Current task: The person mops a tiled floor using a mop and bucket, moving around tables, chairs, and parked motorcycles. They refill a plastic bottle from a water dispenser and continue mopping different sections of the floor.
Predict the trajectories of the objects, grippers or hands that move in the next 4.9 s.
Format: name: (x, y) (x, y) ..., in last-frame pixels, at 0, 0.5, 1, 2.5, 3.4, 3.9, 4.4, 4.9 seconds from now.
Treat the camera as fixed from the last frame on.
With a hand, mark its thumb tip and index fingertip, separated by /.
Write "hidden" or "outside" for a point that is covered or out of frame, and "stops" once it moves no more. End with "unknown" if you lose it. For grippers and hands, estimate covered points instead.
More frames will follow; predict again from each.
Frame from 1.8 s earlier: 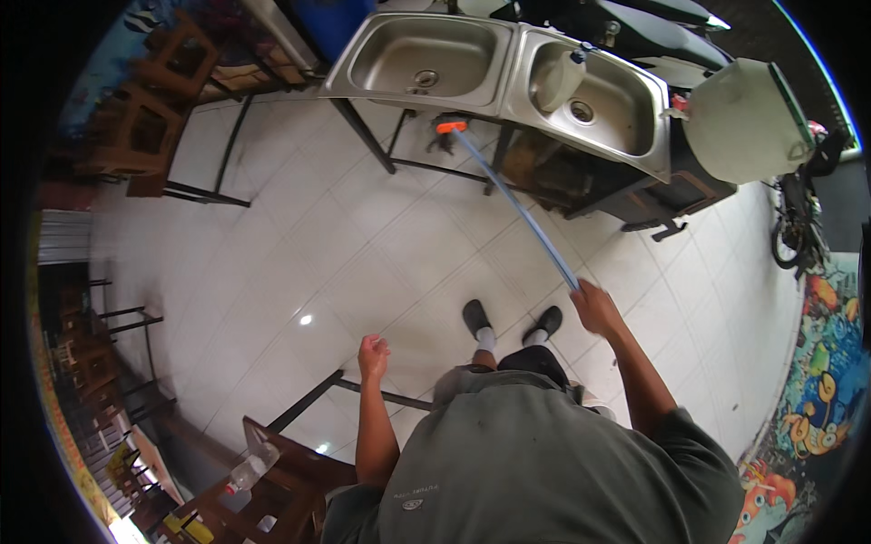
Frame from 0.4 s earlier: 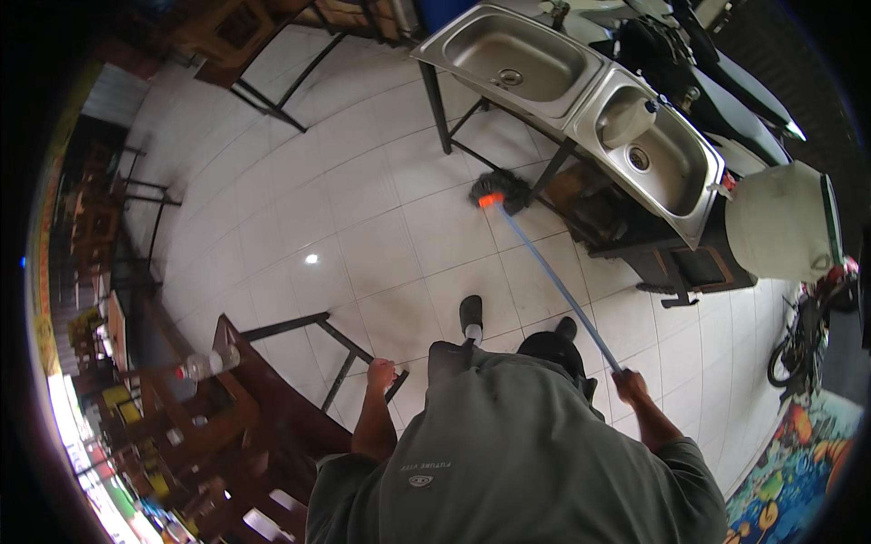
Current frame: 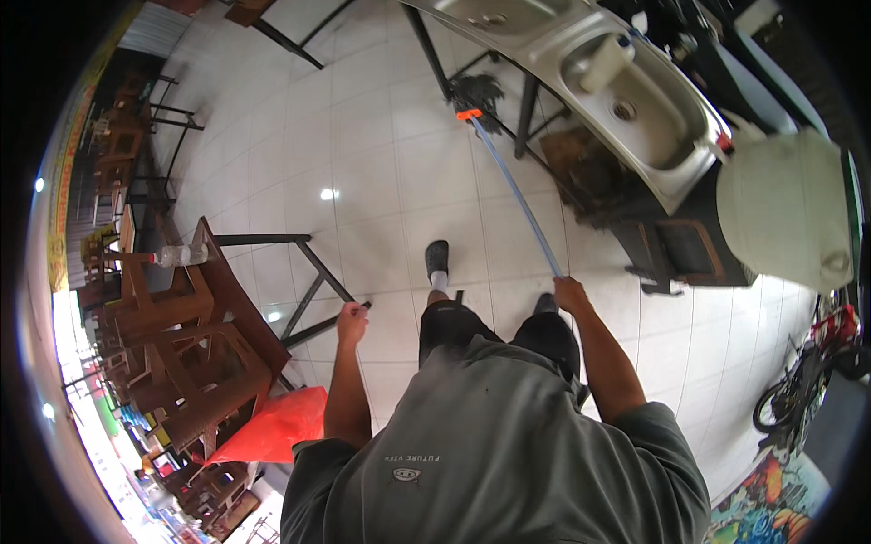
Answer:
string mop with blue handle and orange clamp: (514, 188) (613, 359) (585, 258) (533, 313) (425, 409) (533, 387) (606, 389) (647, 407)
left hand: (365, 306)/(360, 306) (444, 347)/(436, 343) (435, 363)/(429, 360) (608, 299)/(609, 285) (482, 357)/(470, 352) (608, 336)/(603, 330) (653, 370)/(648, 359) (681, 405)/(680, 398)
right hand: (555, 281)/(559, 284) (666, 488)/(669, 495) (629, 362)/(637, 368) (681, 325)/(685, 309) (493, 384)/(492, 371) (631, 432)/(641, 415) (702, 443)/(709, 433) (726, 456)/(733, 446)

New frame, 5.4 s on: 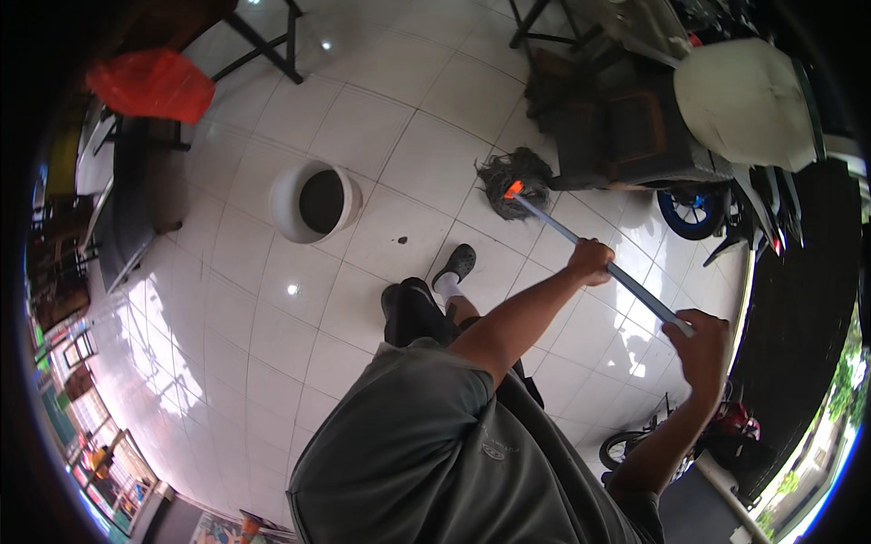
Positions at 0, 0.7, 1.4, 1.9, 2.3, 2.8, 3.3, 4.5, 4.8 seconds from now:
string mop with blue handle and orange clamp: (569, 235) (266, 331) (231, 313) (170, 306) (209, 323) (166, 305) (202, 352) (227, 355) (219, 332)
left hand: (605, 272)/(605, 270) (265, 415)/(255, 417) (359, 452)/(368, 452) (263, 450)/(269, 452) (231, 444)/(234, 444) (193, 415)/(197, 415) (160, 392)/(162, 392) (163, 393)/(165, 392) (150, 369)/(150, 365)
right hand: (670, 328)/(681, 317) (338, 325)/(355, 310) (305, 314)/(324, 303) (206, 295)/(216, 286) (269, 370)/(285, 366) (206, 343)/(221, 347) (249, 461)/(265, 471) (259, 468)/(268, 477) (247, 439)/(254, 447)

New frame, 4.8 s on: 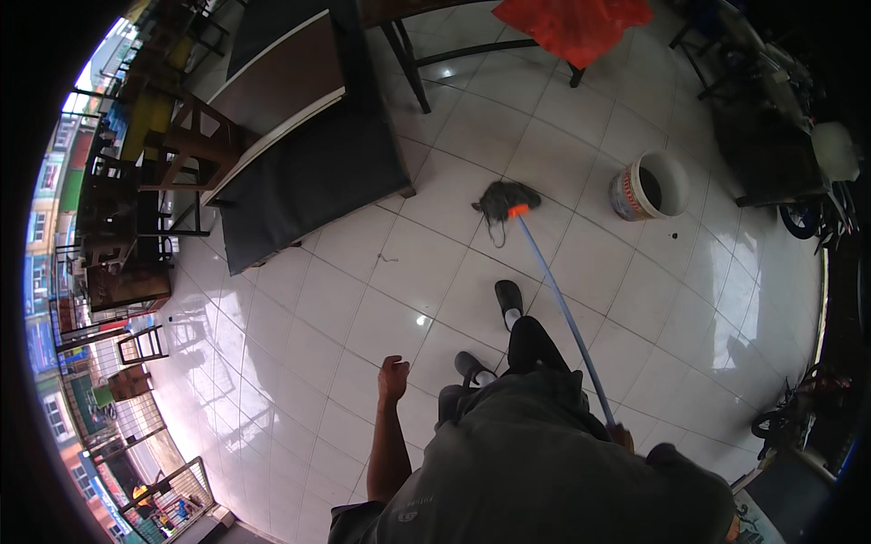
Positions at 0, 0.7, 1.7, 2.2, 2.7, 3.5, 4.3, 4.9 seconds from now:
string mop with blue handle and orange clamp: (561, 302) (489, 199) (542, 324) (651, 245) (721, 124) (706, 87) (682, 46) (688, 39)
left hand: (405, 364)/(399, 358) (441, 337)/(429, 320) (452, 299)/(450, 314) (645, 118)/(623, 149) (718, 44)/(715, 55) (682, 52)/(682, 58) (702, 53)/(703, 59) (687, 41)/(689, 43)
right hand: (609, 424)/(613, 433) (482, 271)/(498, 258) (696, 356)/(688, 357) (708, 314)/(710, 313) (728, 347)/(725, 351) (755, 181)/(755, 184) outside outside

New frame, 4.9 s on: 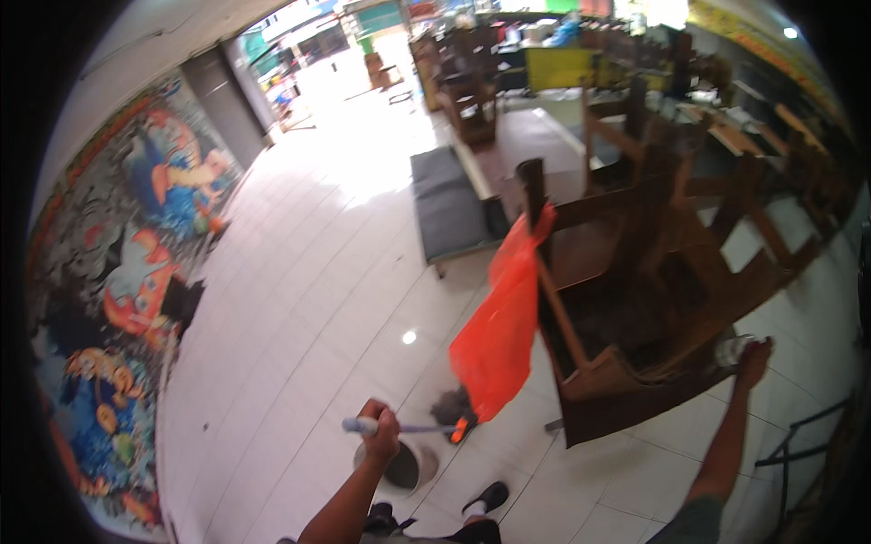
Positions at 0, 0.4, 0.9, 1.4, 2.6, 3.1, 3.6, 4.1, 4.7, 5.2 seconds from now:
string mop with blue handle and orange clamp: (412, 430) (404, 446) (357, 526) outside hidden hidden hidden hidden hidden hidden
clear plastic bottle with red cap: (735, 351) (658, 506) hidden outside outside hidden hidden hidden hidden hidden
left hand: (390, 407)/(391, 413) (416, 427)/(413, 433) (372, 511)/(365, 508) unknown
right hand: (757, 345)/(770, 340) (678, 501)/(702, 501) unknown

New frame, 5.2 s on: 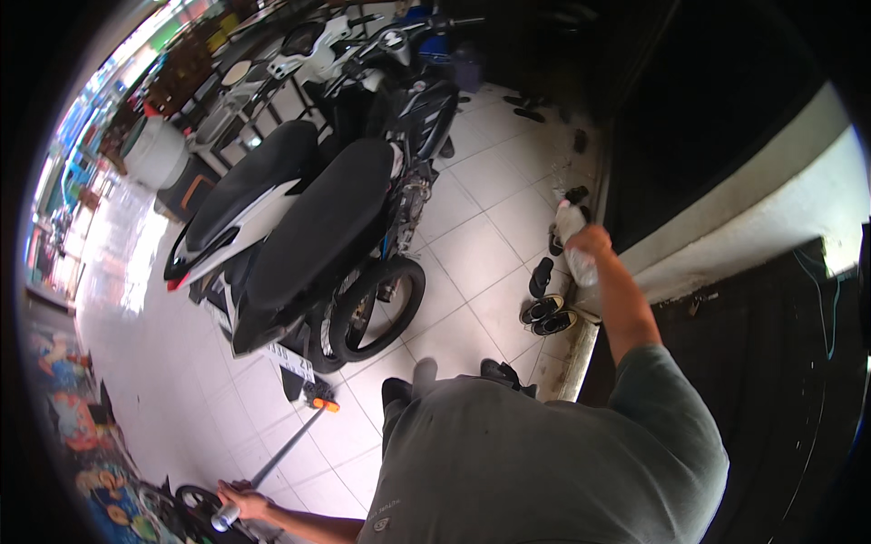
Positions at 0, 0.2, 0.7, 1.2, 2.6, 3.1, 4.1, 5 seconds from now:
string mop with blue handle and orange clamp: (282, 453) (311, 476) outside outside outside outside (196, 539) (172, 482)
clear plastic bottle with red cap: (576, 242) (544, 299) (573, 228) (409, 420) (191, 420) (174, 400) outside outside
left hand: (218, 484)/(228, 486) (244, 531)/(246, 528) outside unknown
right hand: (570, 249)/(582, 242) (540, 302)/(551, 293) (560, 244)/(577, 233) (416, 428)/(413, 413) (193, 425)/(189, 410) (181, 415)/(176, 390) outside outside

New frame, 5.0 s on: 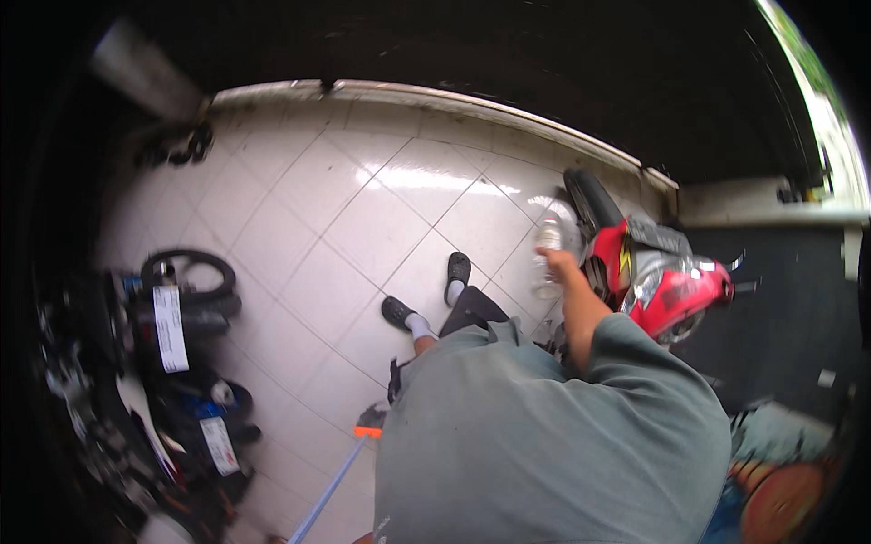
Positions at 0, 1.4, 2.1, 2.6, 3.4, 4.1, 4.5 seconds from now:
string mop with blue handle and orange clamp: (329, 491) outside outside outside outside outside outside
clear plastic bottle with red cap: (548, 254) (499, 446) (488, 509) (498, 528) outside outside (314, 521)
right hand: (532, 249)/(543, 262) (491, 452)/(507, 444) (478, 515)/(494, 505) (485, 535)/(498, 529) outside outside (315, 527)/(320, 522)

